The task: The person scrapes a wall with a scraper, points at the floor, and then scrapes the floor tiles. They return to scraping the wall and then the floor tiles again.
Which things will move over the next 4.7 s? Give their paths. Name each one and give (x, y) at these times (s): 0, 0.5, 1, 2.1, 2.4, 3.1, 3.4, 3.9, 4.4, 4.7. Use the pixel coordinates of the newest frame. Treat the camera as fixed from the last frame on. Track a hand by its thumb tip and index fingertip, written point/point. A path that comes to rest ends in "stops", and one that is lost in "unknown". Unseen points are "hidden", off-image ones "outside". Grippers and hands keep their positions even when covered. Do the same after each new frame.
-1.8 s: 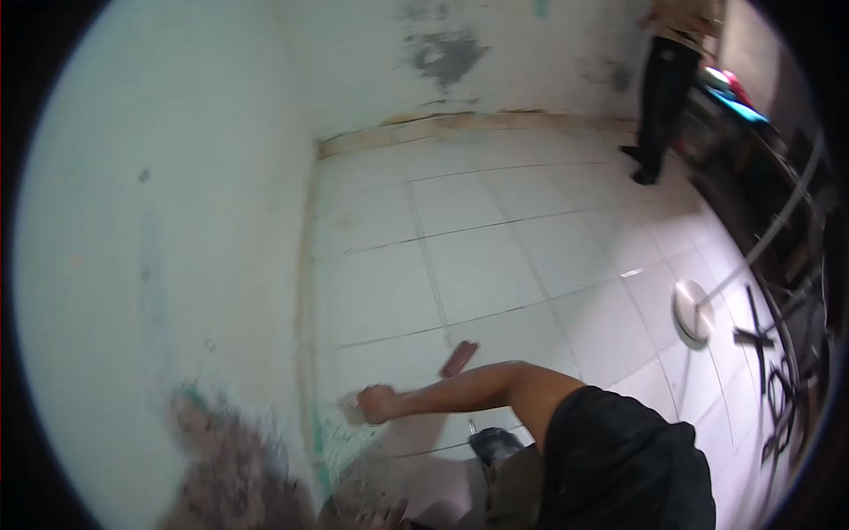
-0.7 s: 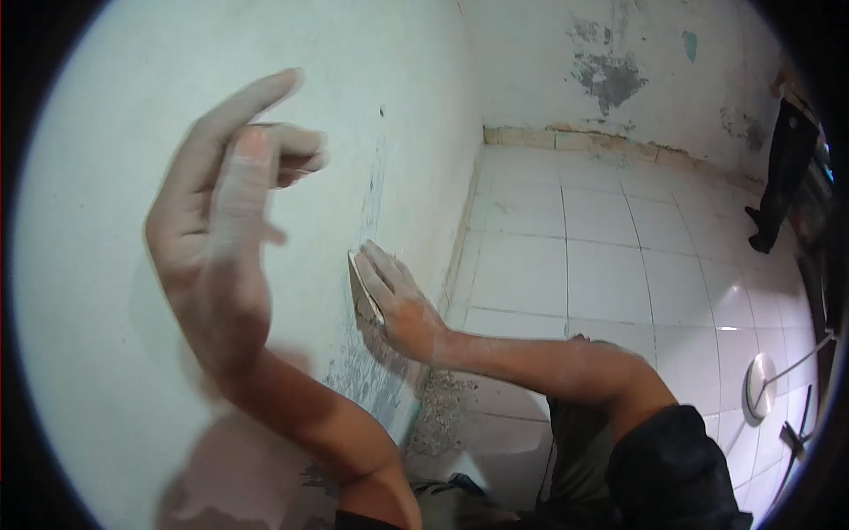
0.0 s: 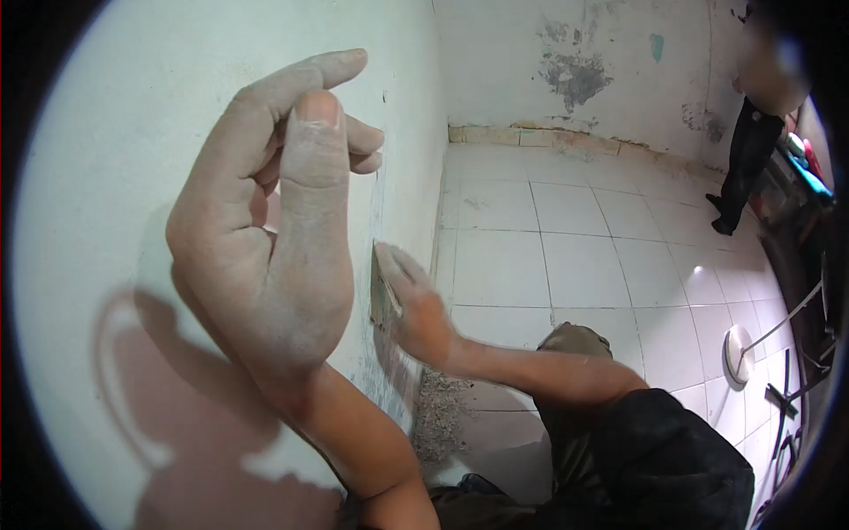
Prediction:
metal paint scraper: (386, 285) (382, 263) (380, 230) (377, 309) (373, 296) (386, 222) (391, 201) (391, 221) (381, 241) (387, 202)
left hand: (313, 98)/(348, 62) (253, 91)/(312, 44) (299, 79)/(334, 50) (113, 169)/(191, 48) (147, 145)/(232, 43) (56, 241)/(170, 119) (114, 105)/(229, 43) (184, 105)/(251, 31) (86, 160)/(191, 74) (77, 161)/(200, 91)
right hand: (385, 284)/(381, 229) (386, 282)/(376, 220) (381, 270)/(373, 219) (382, 310)/(369, 246) (381, 294)/(374, 231) (389, 262)/(380, 206) (395, 245)/(379, 194) (394, 249)/(380, 199) (395, 251)/(380, 203) (402, 236)/(384, 198)

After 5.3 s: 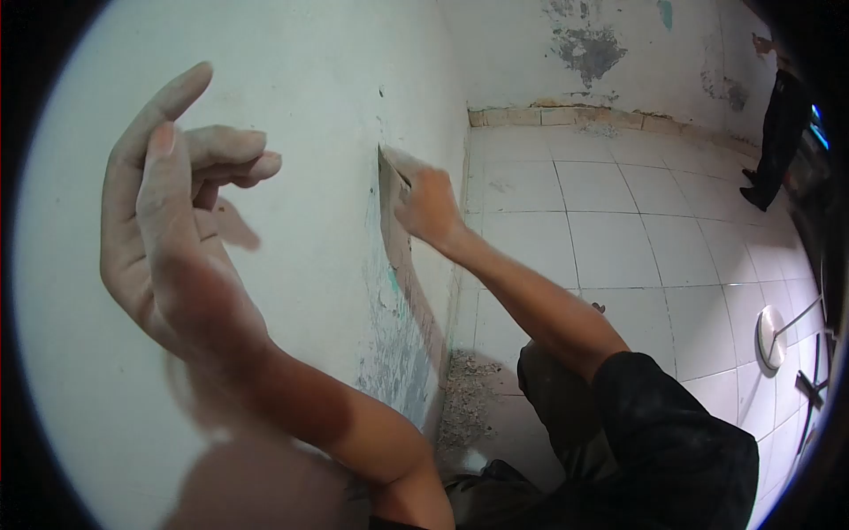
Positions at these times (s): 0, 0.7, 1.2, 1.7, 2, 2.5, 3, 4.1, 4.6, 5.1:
metal paint scraper: (397, 170) (439, 141) hidden hidden hidden (508, 203) (521, 211) (516, 211) (514, 214) (510, 228)
left hand: (161, 159)/(211, 100) (210, 93)/(277, 31) (331, 70)/(355, 20) (331, 94)/(346, 59) (335, 87)/(333, 39) (325, 92)/(329, 42) (276, 105)/(281, 61) (267, 111)/(278, 71) (283, 102)/(295, 61) (286, 92)/(304, 51)
right hand: (399, 210)/(385, 168) (438, 148)/(430, 142) (545, 231)/(538, 227) (527, 237)/(516, 230) (523, 238)/(509, 227) (515, 220)/(497, 201) (509, 219)/(505, 203) (483, 236)/(512, 203) (486, 242)/(501, 216) (485, 242)/(508, 203)

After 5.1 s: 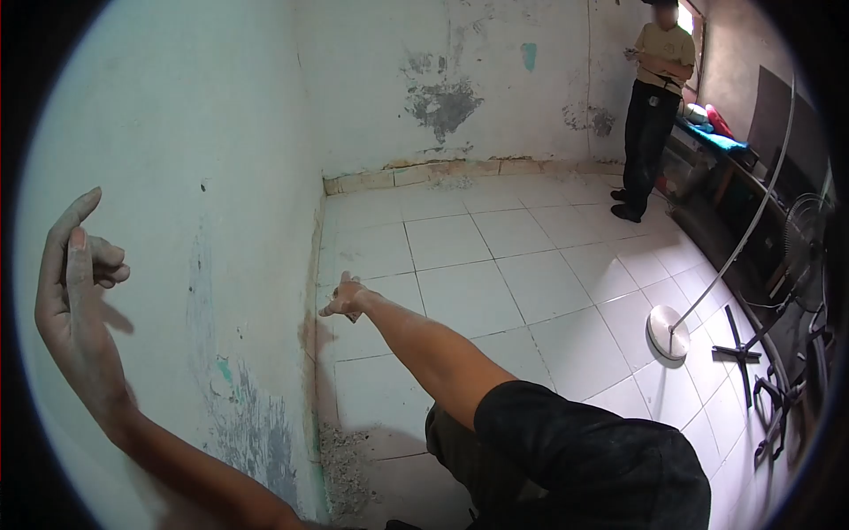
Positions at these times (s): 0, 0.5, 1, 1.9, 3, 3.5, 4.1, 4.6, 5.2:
metal paint scraper: (348, 299) (347, 299) (347, 298) (344, 313) (346, 317) (344, 318) (360, 321) stops
left hand: (81, 242)/(94, 198) (83, 239)/(97, 196) (84, 237)/(98, 198) (88, 245)/(100, 201) (89, 245)/(101, 201) (88, 240)/(102, 197) (105, 234)/(119, 195) stops
right hand: (323, 317)/(345, 275) (321, 312)/(348, 279) (324, 313)/(339, 292) (335, 330)/(353, 316) (340, 337)/(343, 322) stops

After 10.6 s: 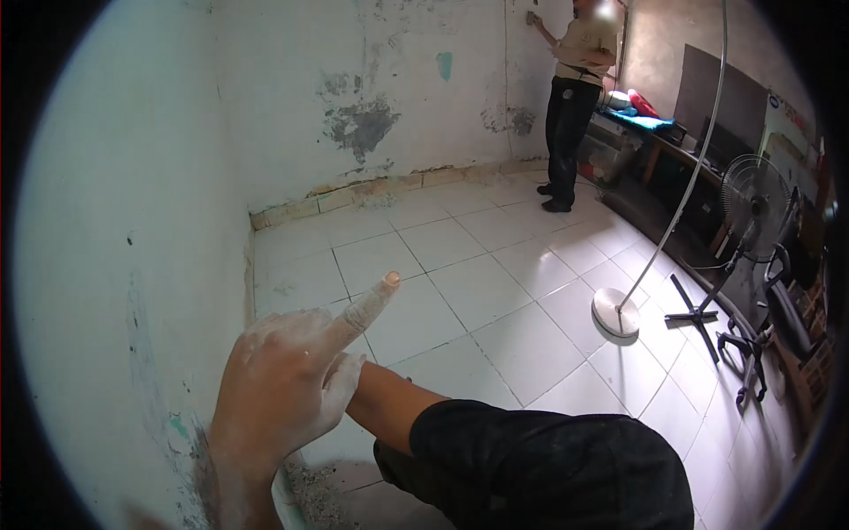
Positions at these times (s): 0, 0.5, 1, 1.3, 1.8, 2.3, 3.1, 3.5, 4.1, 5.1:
metal paint scraper: hidden hidden hidden hidden hidden hidden (251, 341) (277, 351) (292, 330) (266, 337)
left hand: (336, 365)/(365, 287) (334, 360)/(367, 278) (244, 336)/(241, 224) (174, 324)/(157, 219) (143, 315)/(119, 217) (132, 307)/(105, 221) (55, 335)/(50, 296) (80, 330)/(81, 315) outside/(480, 524) outside

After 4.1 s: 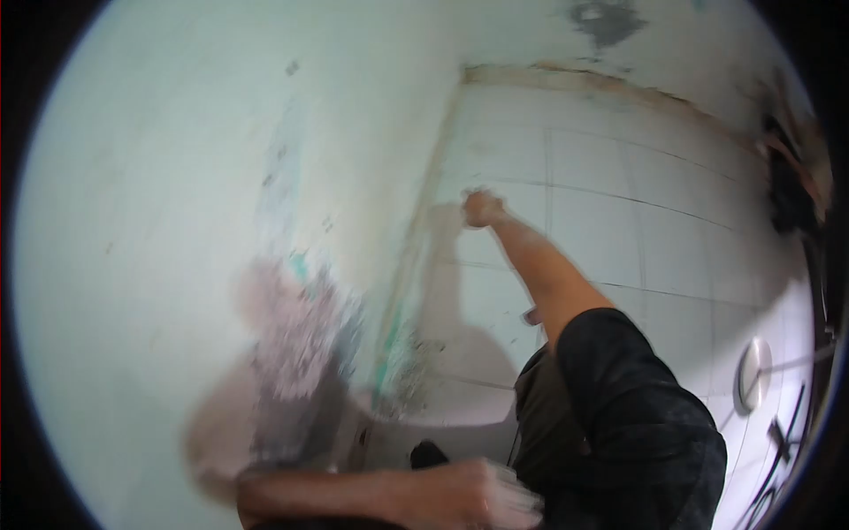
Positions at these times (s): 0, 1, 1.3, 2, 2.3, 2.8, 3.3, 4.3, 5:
metal paint scraper: (475, 196) (444, 191) (439, 195) (438, 197) (430, 198) (439, 199) (444, 195) (449, 192) (412, 155)
left hand: outside/(519, 524) outside outside outside outside outside outside outside (395, 410)/(399, 382)
right hand: (466, 219)/(468, 197) (443, 208)/(447, 199) (431, 217)/(429, 198) (428, 213)/(433, 197) (427, 220)/(428, 201) (436, 219)/(437, 203) (445, 222)/(442, 211) (449, 208)/(444, 182) (402, 174)/(423, 142)

